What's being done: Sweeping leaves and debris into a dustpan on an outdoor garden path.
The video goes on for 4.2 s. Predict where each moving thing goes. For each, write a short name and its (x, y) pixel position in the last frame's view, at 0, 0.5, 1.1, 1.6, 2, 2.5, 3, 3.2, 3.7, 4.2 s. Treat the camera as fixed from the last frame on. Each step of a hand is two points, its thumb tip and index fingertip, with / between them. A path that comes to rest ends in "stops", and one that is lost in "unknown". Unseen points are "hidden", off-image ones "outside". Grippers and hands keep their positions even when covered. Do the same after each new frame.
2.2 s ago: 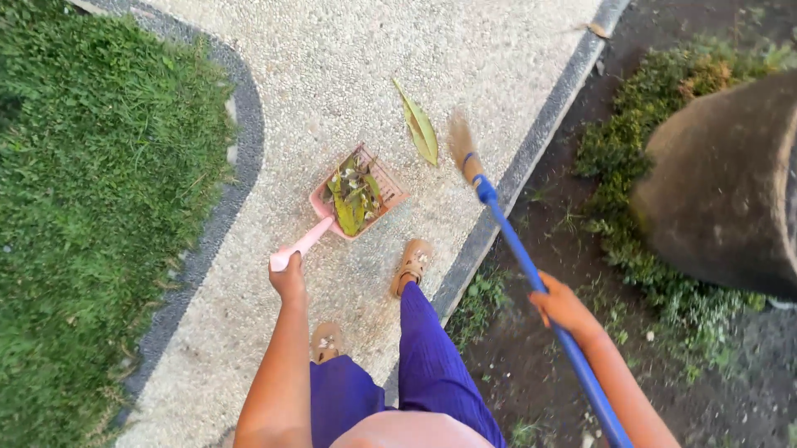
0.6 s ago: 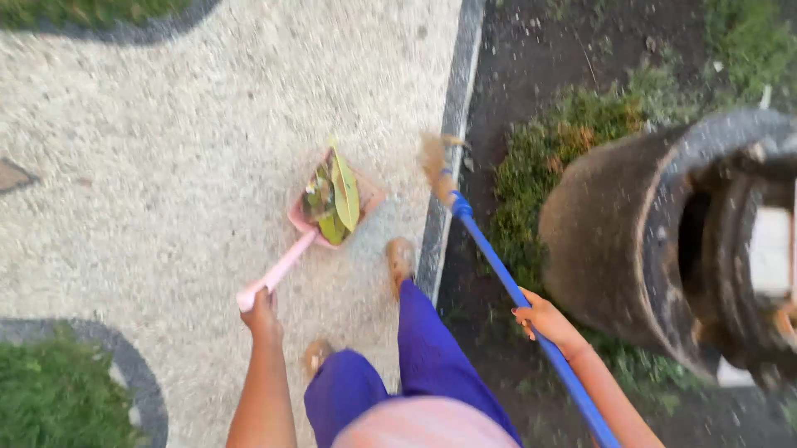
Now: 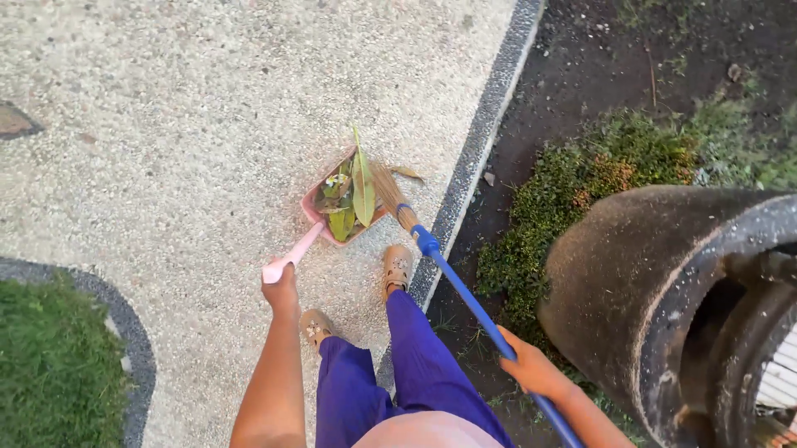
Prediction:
blue-handled straw broom: (453, 279) (449, 264) (385, 321) (277, 421) outside outside outside outside outside outside
pink long-handled dustpan: (341, 202) (337, 201) (286, 259) (154, 434) outside outside outside outside outside outside
long pale green leaf: (362, 187) (357, 185) (274, 259) (142, 437) outside outside outside outside outside outside
left hand: (288, 261)/(276, 254) (304, 259)/(292, 255) (265, 388)/(258, 383) outside outside outside outside outside outside outside
right hand: (502, 361)/(498, 320) (484, 331)/(484, 298) (474, 395)/(453, 346) outside/(382, 409) outside/(254, 435) outside outside outside outside outside

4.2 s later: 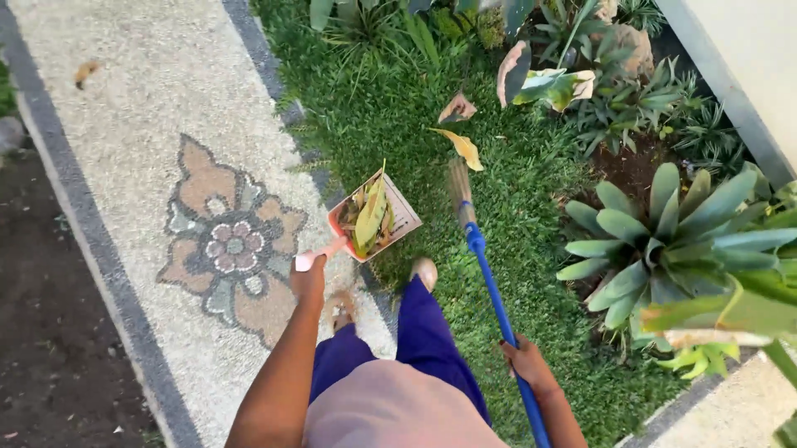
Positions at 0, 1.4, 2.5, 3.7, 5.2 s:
blue-handled straw broom: (488, 276) (399, 173) outside outside hidden
pink long-handled dustpan: (369, 221) (316, 131) (38, 72) outside outside
small curved orange-brown leaf: (86, 72) (86, 72) outside hidden hidden
left hand: (322, 255)/(311, 253) (272, 199)/(265, 199) (55, 137)/(56, 148) outside outside
right hand: (502, 342)/(503, 345) (474, 230)/(467, 207) outside outside unknown

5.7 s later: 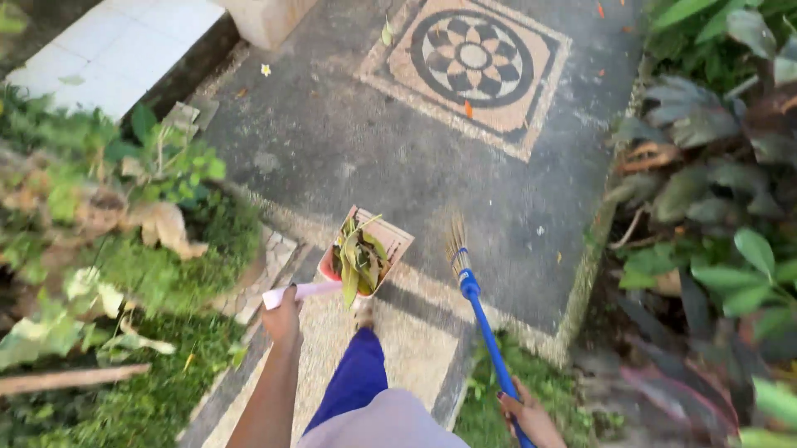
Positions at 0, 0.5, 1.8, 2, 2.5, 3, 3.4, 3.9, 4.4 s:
blue-handled straw broom: (479, 314) (481, 138) outside outside outside outside outside outside outside
pink long-handled dustpan: (361, 258) (382, 129) outside outside outside outside outside outside outside
left hand: (292, 287)/(287, 289) (331, 127)/(327, 130) outside outside outside outside outside outside outside
right hand: (501, 396)/(506, 383) (493, 220)/(496, 215) (493, 22)/(499, 29) outside outside outside outside outside outside

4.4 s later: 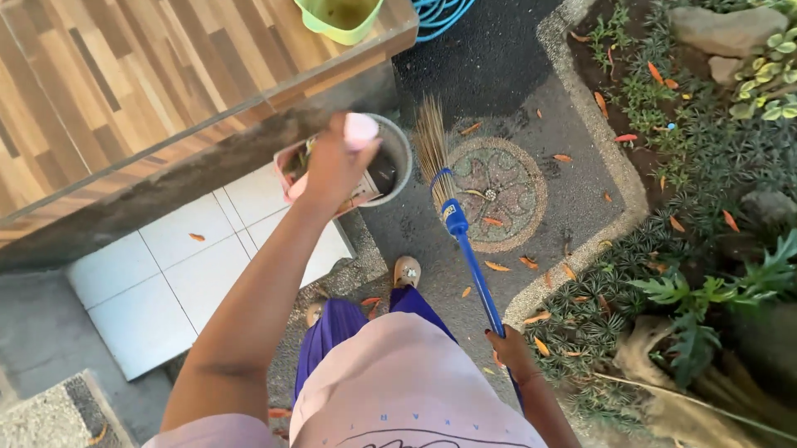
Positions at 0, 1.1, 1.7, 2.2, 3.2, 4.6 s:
blue-handled straw broom: (466, 249) (477, 236) (390, 262) (377, 277) (296, 275) outside
pink long-handled dustpan: (318, 174) (320, 159) (259, 362) (222, 416) (177, 407) outside
small red-orange leaf: (282, 248) (282, 248) (282, 248) (282, 248) (247, 344) outside
left hand: (377, 145)/(352, 122) (404, 137)/(379, 106) (193, 395)/(171, 400) (206, 428)/(186, 435) (186, 442)/outside outside
right hand: (485, 333)/(491, 342) (533, 322)/(539, 322) (477, 306)/(476, 296) (402, 299)/(399, 289) (341, 265)/(320, 255) outside

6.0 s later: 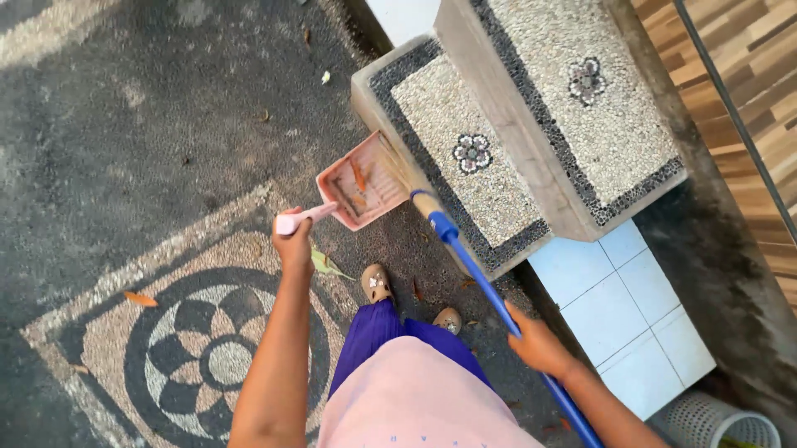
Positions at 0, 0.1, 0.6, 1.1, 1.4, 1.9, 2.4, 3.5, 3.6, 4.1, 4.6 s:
blue-handled straw broom: (471, 266) (471, 267) (531, 249) outside outside (665, 222) (634, 116) (561, 153) (552, 158) (410, 93) (343, 95)
pink long-handled dustpan: (360, 184) (360, 177) (407, 168) (615, 159) (719, 151) (715, 112) (567, 34) (458, 49) (441, 55) (280, 89) (166, 92)
small red-orange leaf: (359, 175) (359, 170) (416, 156) (646, 151) (732, 144) (756, 98) (603, 6) hidden hidden hidden hidden
left hand: (307, 217)/(296, 207) (298, 213)/(288, 201) (255, 180)/(249, 167) (476, 128)/(472, 112) (638, 108)/(627, 95) (637, 50)/(615, 41) outside (368, 68)/(356, 64) (354, 79)/(342, 76) (203, 134)/(187, 129) (152, 129)/(136, 121)
right hand: (511, 331)/(507, 295) (512, 348)/(511, 310) (532, 351)/(549, 328) (743, 305)/(770, 301) (760, 306)/(776, 298) (685, 346)/(692, 321) (651, 225)/(662, 204) (605, 245)/(612, 216) (603, 248)/(607, 216) (440, 164)/(441, 146) (349, 124)/(351, 122)

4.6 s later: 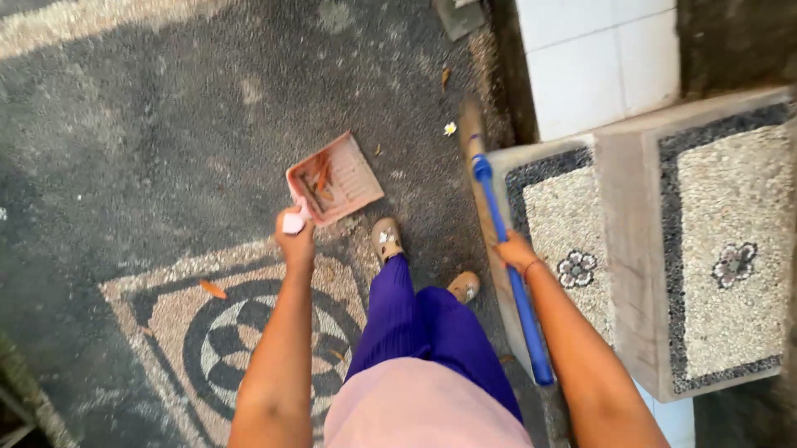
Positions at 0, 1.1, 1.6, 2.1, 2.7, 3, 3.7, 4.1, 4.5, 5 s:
blue-handled straw broom: (493, 212) (435, 208) (636, 61) outside outside outside outside outside outside outside
pink long-handled dustpan: (331, 183) (351, 130) (438, 21) outside outside outside outside outside outside outside
small white flower: (450, 128) (357, 138) (418, 60) outside outside outside outside stops
left hand: (310, 221)/(298, 211) (320, 169)/(310, 162) (369, 58)/(358, 49) outside outside outside outside outside outside outside
right hand: (492, 250)/(491, 240) (477, 287)/(472, 251) (626, 132)/(642, 104) outside outside outside (590, 29)/(609, 15) (577, 39)/(591, 27) (627, 42)/(638, 38) (617, 52)/(632, 29)

